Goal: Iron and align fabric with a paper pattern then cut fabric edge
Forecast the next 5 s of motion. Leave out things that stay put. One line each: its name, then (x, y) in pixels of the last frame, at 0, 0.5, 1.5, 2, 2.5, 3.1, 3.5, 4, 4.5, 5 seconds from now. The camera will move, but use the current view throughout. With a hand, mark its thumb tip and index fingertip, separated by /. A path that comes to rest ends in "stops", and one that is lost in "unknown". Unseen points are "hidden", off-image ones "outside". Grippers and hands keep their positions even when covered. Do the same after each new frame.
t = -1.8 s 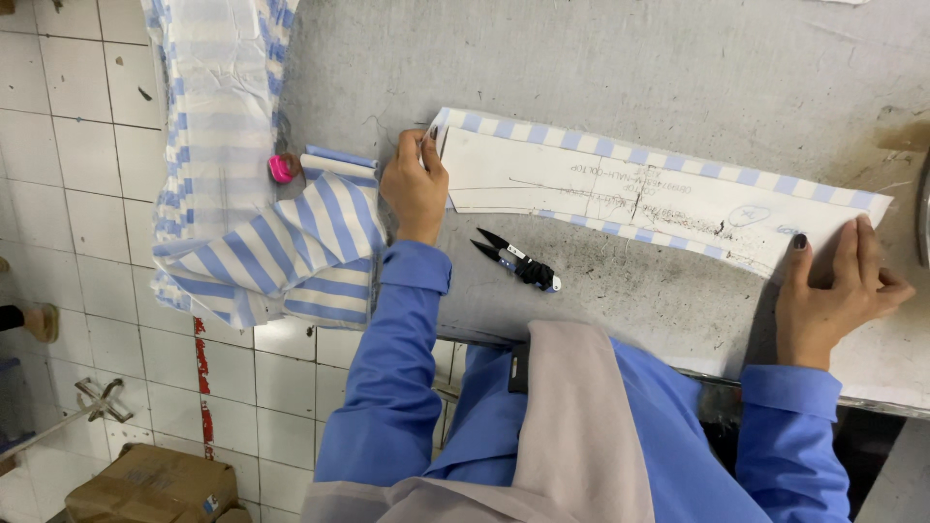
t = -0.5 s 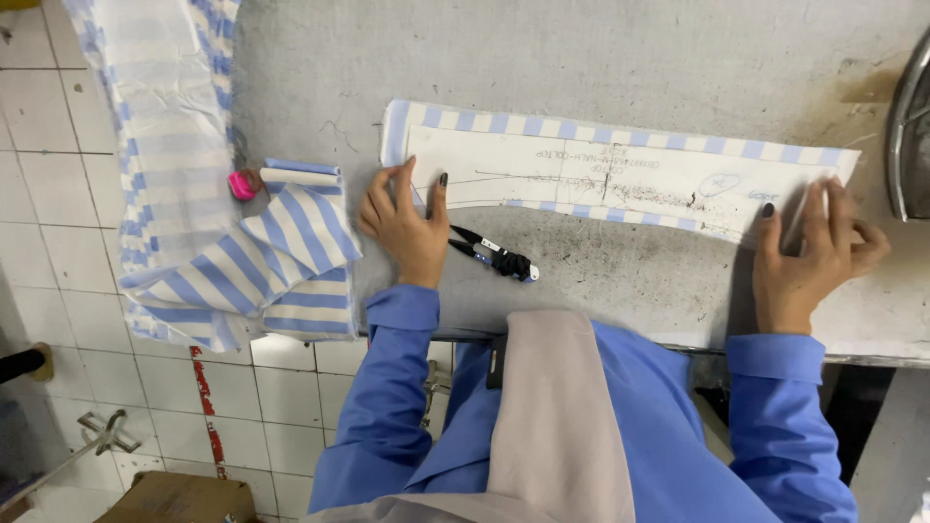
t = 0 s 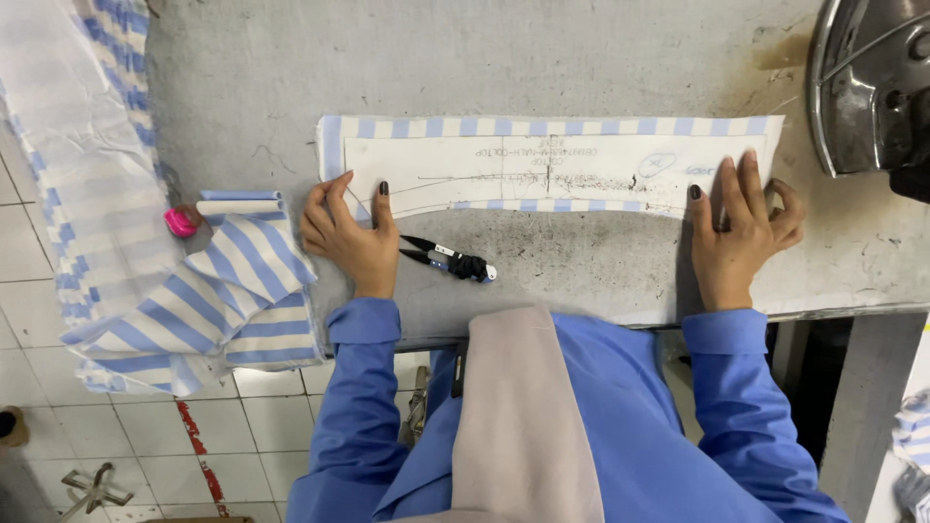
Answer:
left hand: (383, 189)/(352, 179) (451, 150)/(456, 131) (527, 120)/(515, 120) (514, 119)/(515, 104) (557, 246)/(565, 212) (554, 244)/(558, 227) (547, 241)/(553, 230) (539, 236)/(552, 216) (515, 269)/(526, 264) (431, 268)/(433, 256)
right hand: (700, 189)/(724, 162) (673, 159)/(680, 124) (538, 124)/(576, 110) (551, 137)/(573, 104) (620, 250)/(620, 207) (683, 160)/(681, 146) (606, 123)/(637, 116) (603, 224)/(578, 200) (551, 125)/(572, 112) (553, 125)/(568, 104)

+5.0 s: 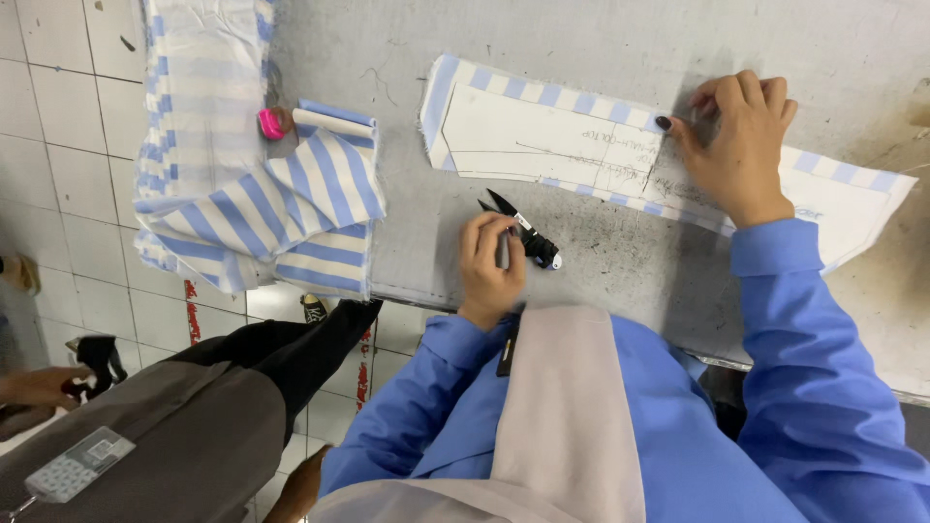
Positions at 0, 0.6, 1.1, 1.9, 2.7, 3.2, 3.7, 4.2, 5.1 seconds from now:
left hand: (509, 235)/(515, 223) (444, 164)/(439, 174) (442, 165)/(438, 174) (439, 165)/(437, 176) (431, 109)/(425, 110) (424, 107)/(420, 108) (428, 110)/(424, 113) (451, 91)/(433, 94) (445, 77)/(436, 85)
right hand: (670, 124)/(697, 107) (552, 205)/(542, 171) (550, 205)/(540, 169) (549, 211)/(537, 172) (511, 219)/(503, 175) (508, 222)/(504, 175) (500, 241)/(498, 196) (523, 240)/(521, 198) (530, 237)/(528, 203)

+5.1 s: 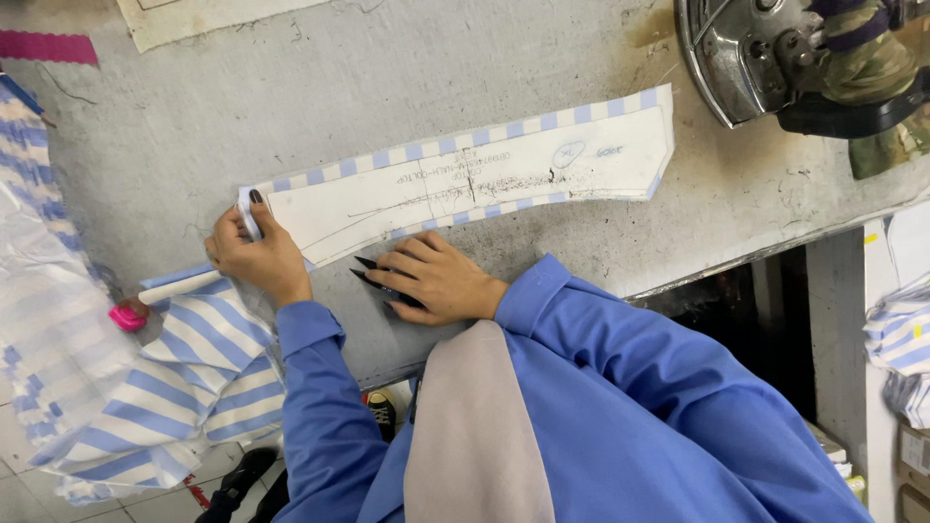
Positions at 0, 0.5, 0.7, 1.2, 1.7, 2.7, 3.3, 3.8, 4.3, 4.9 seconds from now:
black thread snips: (392, 288) (392, 288) (392, 288) (392, 288) (397, 288) (424, 271) (583, 268) (567, 246) (569, 244) (584, 261)
left hand: (250, 205)/(248, 215) (258, 223)/(248, 226) (255, 225)/(247, 227) (261, 245)/(250, 240) (261, 252)/(241, 246) (272, 252)/(266, 237) (550, 226)/(564, 197) (550, 220)/(564, 195) (550, 222)/(563, 195) (540, 235)/(548, 207)
right hand: (387, 304)/(369, 277) (381, 307)/(364, 278) (382, 307)/(369, 281) (384, 318)/(359, 296) (384, 316)/(356, 294) (420, 292)/(414, 274) (594, 242)/(562, 265) (576, 226)/(557, 260) (576, 224)/(559, 258) (594, 242)/(570, 274)

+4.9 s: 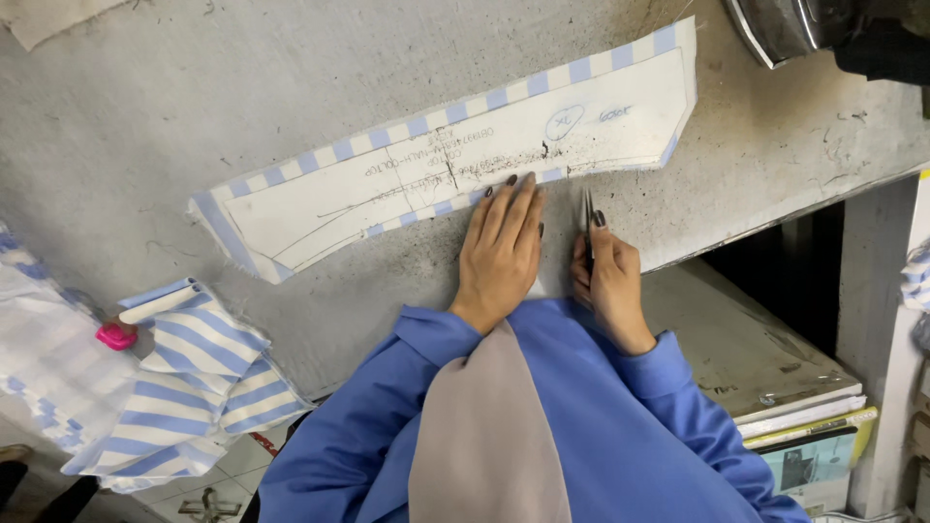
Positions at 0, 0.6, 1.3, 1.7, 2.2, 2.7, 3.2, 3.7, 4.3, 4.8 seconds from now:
striped fabric collar piece with white paper pattern: (448, 160) (448, 160) (436, 163) (432, 164) (427, 166) (424, 172) (439, 168) (440, 162) (437, 170) (442, 173)
black thread snips: (590, 237) (416, 286) (387, 269) (387, 269) (391, 265) (398, 275) (381, 290) stops
metal steam iron with hose: (806, 23) (806, 23) (806, 23) (806, 23) (806, 23) (806, 23) (806, 23) (806, 23) (806, 23) outside
left hand: (537, 222)/(545, 190) (350, 284)/(346, 258) (347, 276)/(340, 243) (349, 275)/(344, 245) (349, 278)/(345, 246) (321, 280)/(328, 258) (439, 240)/(451, 219) (505, 194)/(503, 192) (513, 192)/(497, 194) (522, 184)/(507, 180)
right hand: (600, 220)/(574, 257) (411, 274)/(410, 311) (378, 257)/(379, 296) (375, 256)/(378, 296) (381, 257)/(385, 297) (381, 280)/(393, 295) (567, 186)/(559, 184) (568, 174)/(567, 176) (574, 169)/(555, 167) outside

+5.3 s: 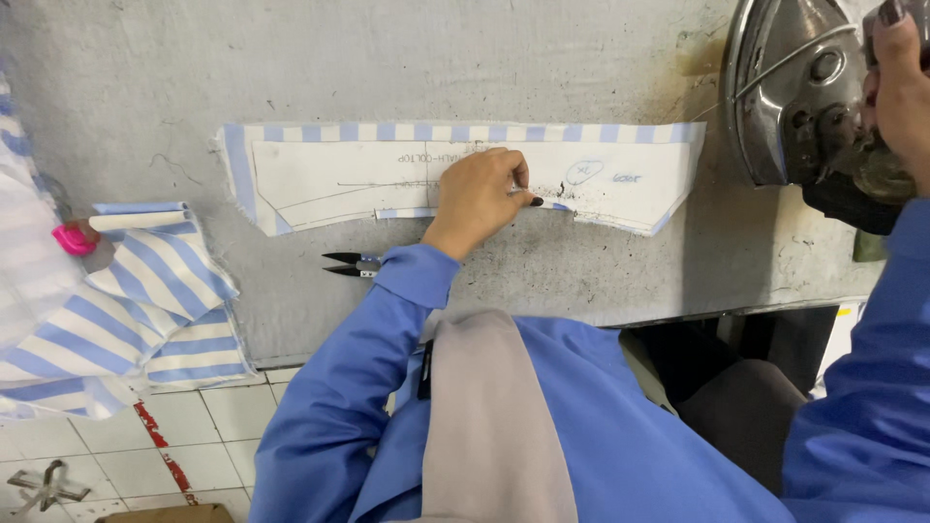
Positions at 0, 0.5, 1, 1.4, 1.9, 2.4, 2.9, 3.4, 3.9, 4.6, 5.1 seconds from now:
right hand: (885, 25)/(866, 77) (854, 28)/(867, 55) (849, 25)/(866, 55) (850, 23)/(861, 53) (850, 21)/(861, 46) (849, 22)/(863, 45) (848, 20)/(871, 77) (847, 21)/(877, 81) (853, 24)/(872, 84) (850, 21)/(873, 81) (861, 27)/(881, 87)

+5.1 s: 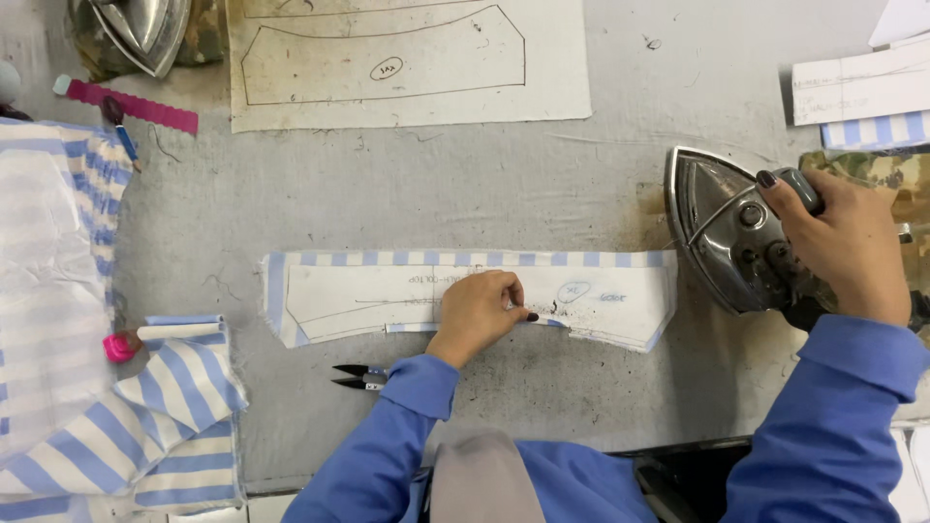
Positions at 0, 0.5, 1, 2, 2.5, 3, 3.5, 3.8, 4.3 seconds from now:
metal steam iron with hose: (750, 238) (753, 242) (752, 242) (749, 249) (722, 290) (613, 378) (587, 347) (637, 336) (547, 366)
left hand: (530, 313)/(517, 311) (531, 315)/(518, 312) (531, 315)/(518, 312) (529, 319)/(517, 316) (532, 320)/(516, 309) (527, 315)/(513, 309) (475, 330)/(468, 325) (477, 320)/(461, 313) (459, 305)/(453, 303)
right hand: (771, 185)/(805, 227) (775, 186)/(813, 231) (771, 187)/(809, 231) (769, 197)/(778, 232) (734, 249)/(752, 244) (584, 424)/(615, 395) (564, 377)/(591, 346) (643, 345)/(663, 327) (522, 406)/(552, 375)

